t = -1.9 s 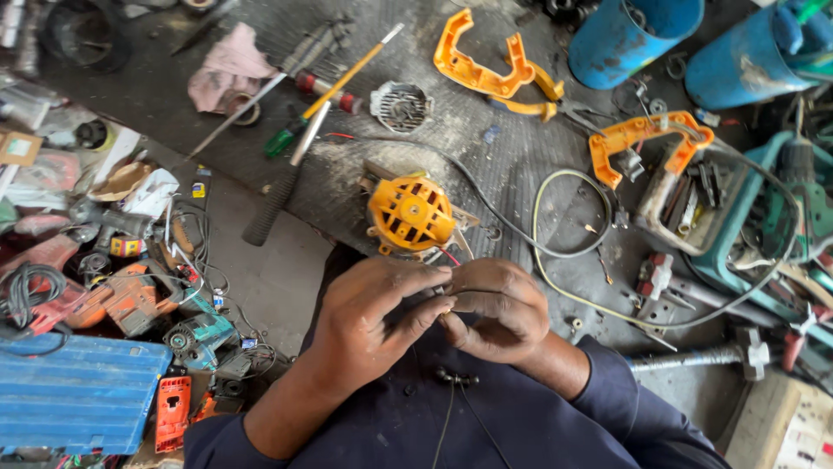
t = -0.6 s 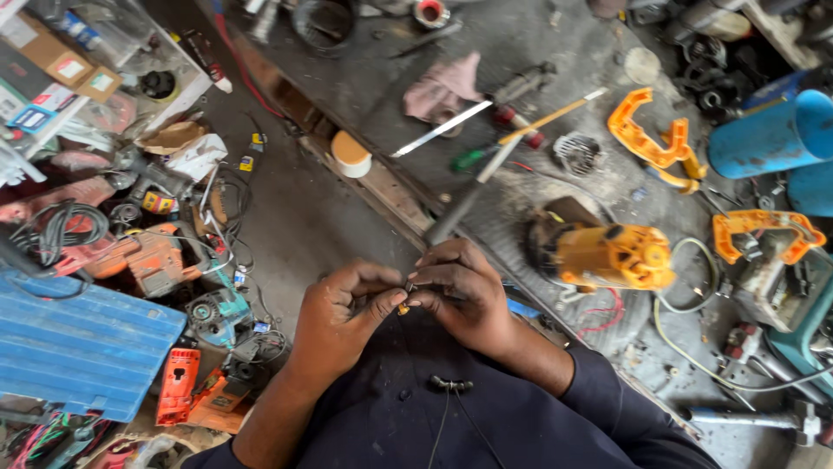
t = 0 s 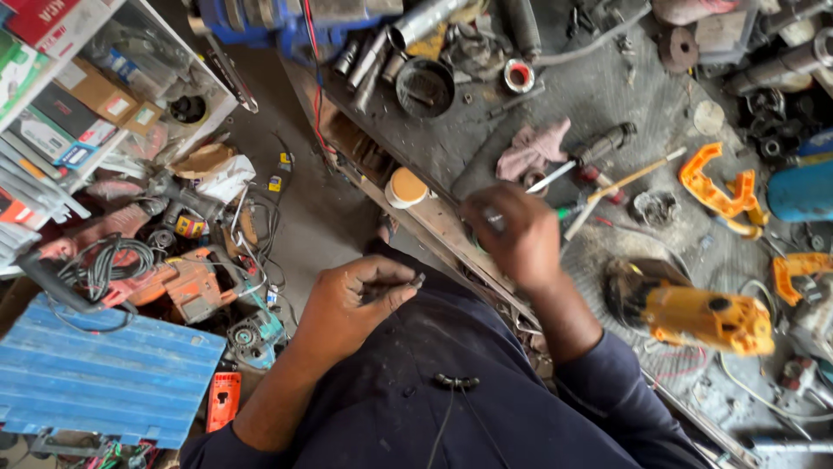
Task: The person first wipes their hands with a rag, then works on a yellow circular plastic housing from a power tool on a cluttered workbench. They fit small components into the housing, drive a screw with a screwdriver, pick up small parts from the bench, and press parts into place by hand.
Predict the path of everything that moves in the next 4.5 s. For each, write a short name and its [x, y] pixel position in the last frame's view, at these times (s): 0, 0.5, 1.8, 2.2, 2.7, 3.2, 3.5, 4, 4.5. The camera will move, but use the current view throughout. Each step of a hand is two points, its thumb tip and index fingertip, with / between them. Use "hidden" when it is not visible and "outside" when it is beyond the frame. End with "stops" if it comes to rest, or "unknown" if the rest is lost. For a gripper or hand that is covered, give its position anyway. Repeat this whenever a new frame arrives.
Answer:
small carbon brush with spring: [418, 280] [351, 150] hidden hidden hidden hidden hidden hidden hidden
left hand: [409, 292]/[408, 276] [353, 163]/[352, 141] [326, 7]/outside outside [326, 7]/outside stops
right hand: [471, 210]/[473, 203] [439, 43]/[425, 29] [351, 13]/outside [349, 23]/[353, 4] [358, 33]/[346, 4] [357, 32]/[349, 8] [358, 37]/[348, 9] [352, 17]/[353, 2] [351, 19]/[356, 9]

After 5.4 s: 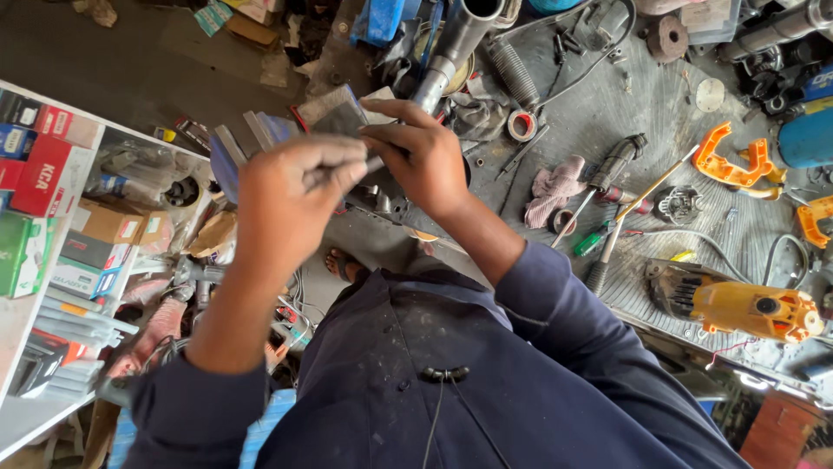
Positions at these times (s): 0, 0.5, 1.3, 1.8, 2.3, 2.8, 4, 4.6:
small carbon brush with spring: [374, 164] [519, 301] [629, 430] [732, 410] [752, 315] [767, 317] [761, 324] [759, 323]
left hand: [358, 170]/[357, 157] [508, 308]/[503, 294] [627, 440]/[615, 417] [725, 417]/[716, 387] [735, 362]/[736, 354] [729, 348]/[733, 341] [730, 342]/[729, 335] [729, 333]/[733, 328]
right hand: [370, 142]/[365, 130] [527, 317]/[523, 295] [640, 441]/[629, 427] [743, 411]/[735, 400] [754, 315]/[764, 309] [763, 319]/[776, 313] [761, 333]/[776, 326] [758, 333]/[767, 319]

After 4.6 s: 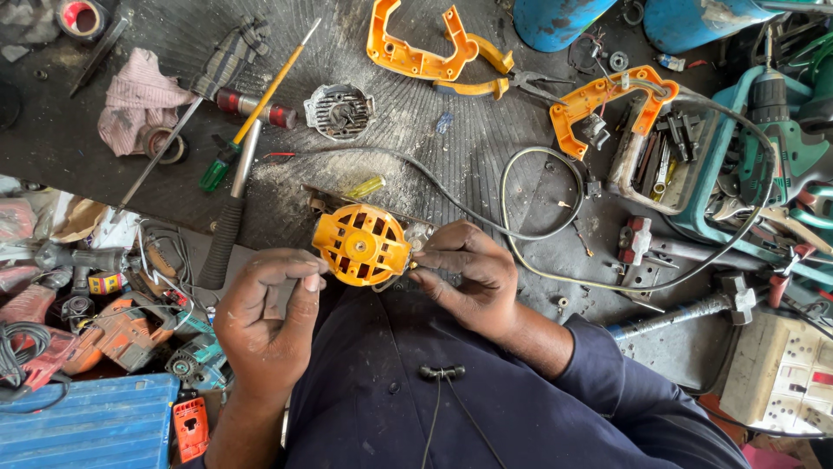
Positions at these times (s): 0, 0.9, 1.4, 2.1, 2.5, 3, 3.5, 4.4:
small carbon brush with spring: hidden hidden hidden hidden hidden [417, 310] [417, 312] [416, 268]
left hand: [315, 277]/[311, 268] [323, 250]/[319, 213] [325, 252]/[323, 213] [330, 251]/[330, 214] [332, 250]/[329, 212] [393, 310]/[379, 287] [404, 326]/[400, 307] [345, 291]/[348, 273]
right hand: [416, 279]/[419, 257] [416, 257]/[417, 237] [421, 269]/[415, 242] [358, 112]/[360, 115] [348, 100]/[349, 98] [433, 324]/[435, 308] [421, 331]/[430, 312] [414, 281]/[428, 278]

